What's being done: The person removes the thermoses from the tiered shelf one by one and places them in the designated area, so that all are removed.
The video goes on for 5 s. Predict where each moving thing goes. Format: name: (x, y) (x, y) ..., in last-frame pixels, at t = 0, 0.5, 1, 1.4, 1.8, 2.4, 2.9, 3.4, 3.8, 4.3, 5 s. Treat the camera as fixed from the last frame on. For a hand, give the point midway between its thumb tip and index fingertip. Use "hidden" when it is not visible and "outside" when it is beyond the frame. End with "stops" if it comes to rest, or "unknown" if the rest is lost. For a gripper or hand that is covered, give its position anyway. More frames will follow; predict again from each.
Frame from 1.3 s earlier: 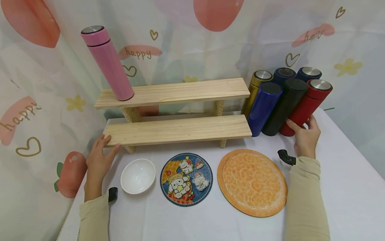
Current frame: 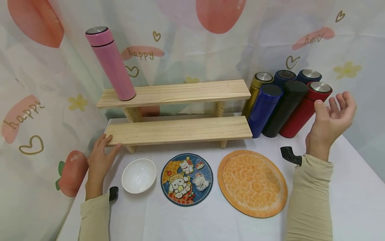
right hand: (337, 96) (307, 93) (268, 97) (247, 101) (221, 107) (189, 104) (171, 97) (154, 86) (144, 75) (135, 73) (127, 70)

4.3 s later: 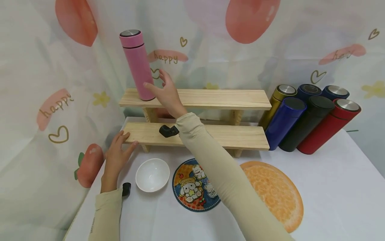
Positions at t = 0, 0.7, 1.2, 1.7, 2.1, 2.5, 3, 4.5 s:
pink thermos: (138, 66) (139, 66) (139, 66) (139, 67) (136, 65) (141, 68) (143, 68) (187, 86)
right hand: (160, 75) (152, 71) (149, 71) (150, 72) (148, 73) (152, 75) (155, 77) (195, 95)

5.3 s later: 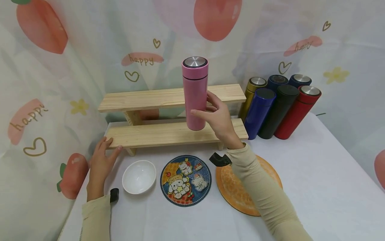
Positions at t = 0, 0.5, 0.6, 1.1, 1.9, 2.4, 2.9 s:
pink thermos: (196, 94) (216, 97) (220, 98) (236, 103) (262, 107) (270, 113) hidden
right hand: (203, 101) (224, 103) (227, 103) (242, 109) (265, 112) (273, 118) unknown

